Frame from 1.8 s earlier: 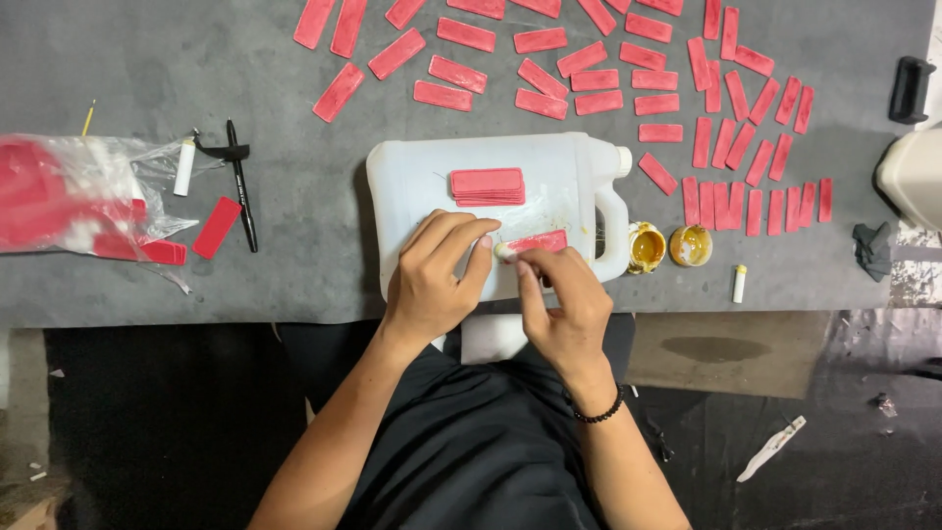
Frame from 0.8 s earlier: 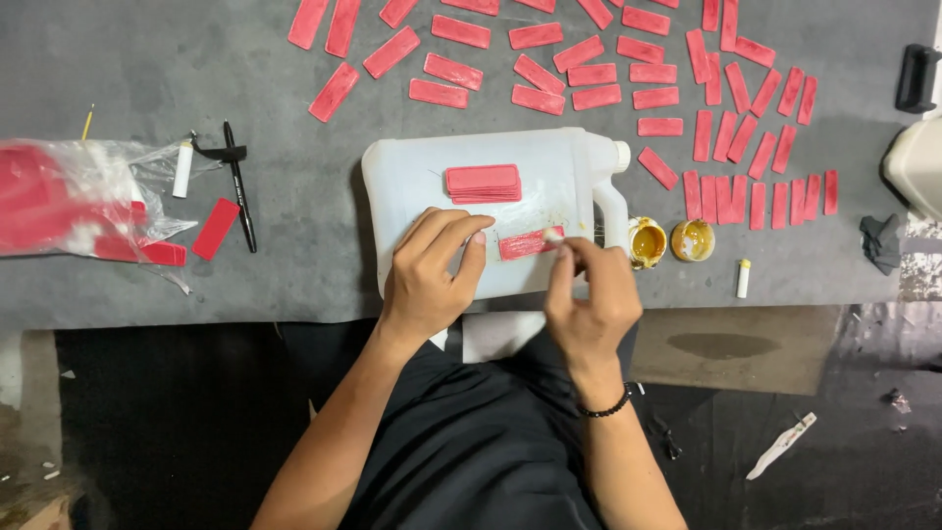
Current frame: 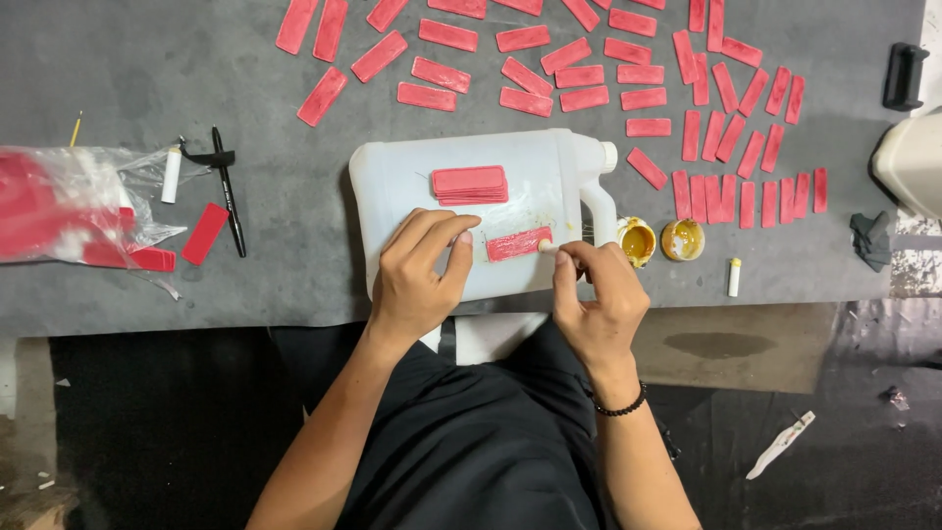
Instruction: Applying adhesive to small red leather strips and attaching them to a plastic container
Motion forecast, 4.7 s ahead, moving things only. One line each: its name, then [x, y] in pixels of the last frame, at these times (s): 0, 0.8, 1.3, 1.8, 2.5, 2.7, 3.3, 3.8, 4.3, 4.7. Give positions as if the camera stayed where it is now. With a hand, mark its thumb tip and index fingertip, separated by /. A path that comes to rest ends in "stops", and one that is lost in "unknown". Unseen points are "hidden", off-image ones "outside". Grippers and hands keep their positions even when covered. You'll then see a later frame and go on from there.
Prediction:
white glue applicator stick: [555, 250] [557, 252] [504, 263] [523, 249] [549, 255] [555, 250] [529, 271] [587, 258] [589, 260] [632, 274]
red leather strip: [520, 243] [520, 243] [520, 243] [520, 243] [520, 243] [520, 243] [520, 243] [524, 248] [538, 252] [581, 279]
left hand: [463, 229]/[480, 220] [462, 229]/[479, 220] [462, 229]/[480, 220] [461, 229]/[479, 222] [461, 228]/[480, 221] [461, 230]/[479, 222] [462, 236]/[478, 229] [473, 259]/[491, 252] [503, 264]/[512, 259] [543, 280]/[550, 276]
right hand: [567, 249]/[560, 251] [566, 254]/[559, 253] [510, 268]/[501, 268] [526, 252]/[521, 249] [556, 255]/[551, 254] [561, 254]/[556, 253] [536, 272]/[531, 270] [611, 262]/[605, 256] [611, 263]/[606, 258] [653, 278]/[649, 273]

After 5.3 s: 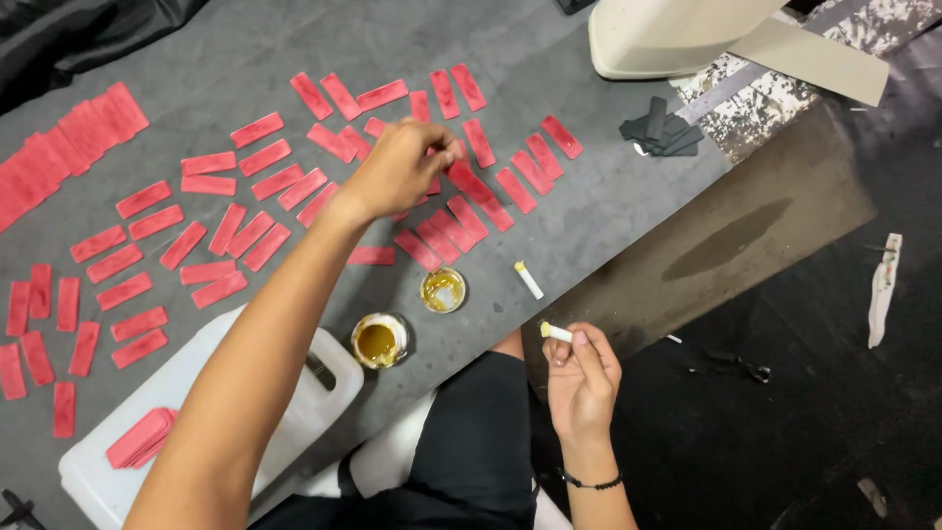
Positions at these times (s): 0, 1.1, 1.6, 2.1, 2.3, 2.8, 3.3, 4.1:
white glue applicator stick: [558, 333] [580, 310] [581, 312] [580, 315] [580, 315] [581, 315] [584, 317] [488, 352]
red leather strip: [469, 181] [503, 127] [503, 139] [511, 139] [514, 132] [510, 137] [513, 140] [485, 138]
left hand: [446, 153]/[450, 165] [478, 92]/[507, 103] [465, 117]/[481, 117] [469, 117]/[487, 114] [469, 113]/[486, 114] [478, 111]/[490, 116] [487, 117]/[490, 126] [99, 392]/[161, 414]
right hand: [577, 335]/[569, 327] [596, 310]/[588, 304] [600, 313]/[590, 306] [599, 316]/[590, 311] [598, 317]/[590, 310] [599, 316]/[590, 310] [601, 318]/[592, 312] [509, 350]/[498, 344]

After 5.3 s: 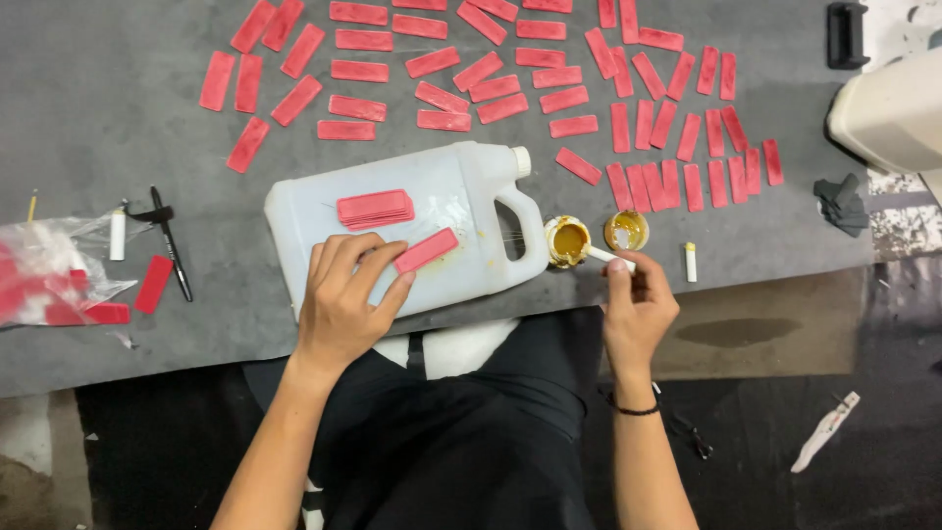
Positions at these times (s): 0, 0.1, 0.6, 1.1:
white glue applicator stick: [608, 258] [597, 251] [583, 242] [583, 280]
left hand: [415, 271]/[404, 244] [418, 272]/[408, 253] [414, 260]/[422, 256] [405, 262]/[412, 252]
right hand: [614, 261]/[616, 252] [604, 252]/[604, 246] [583, 240]/[582, 235] [589, 280]/[585, 275]

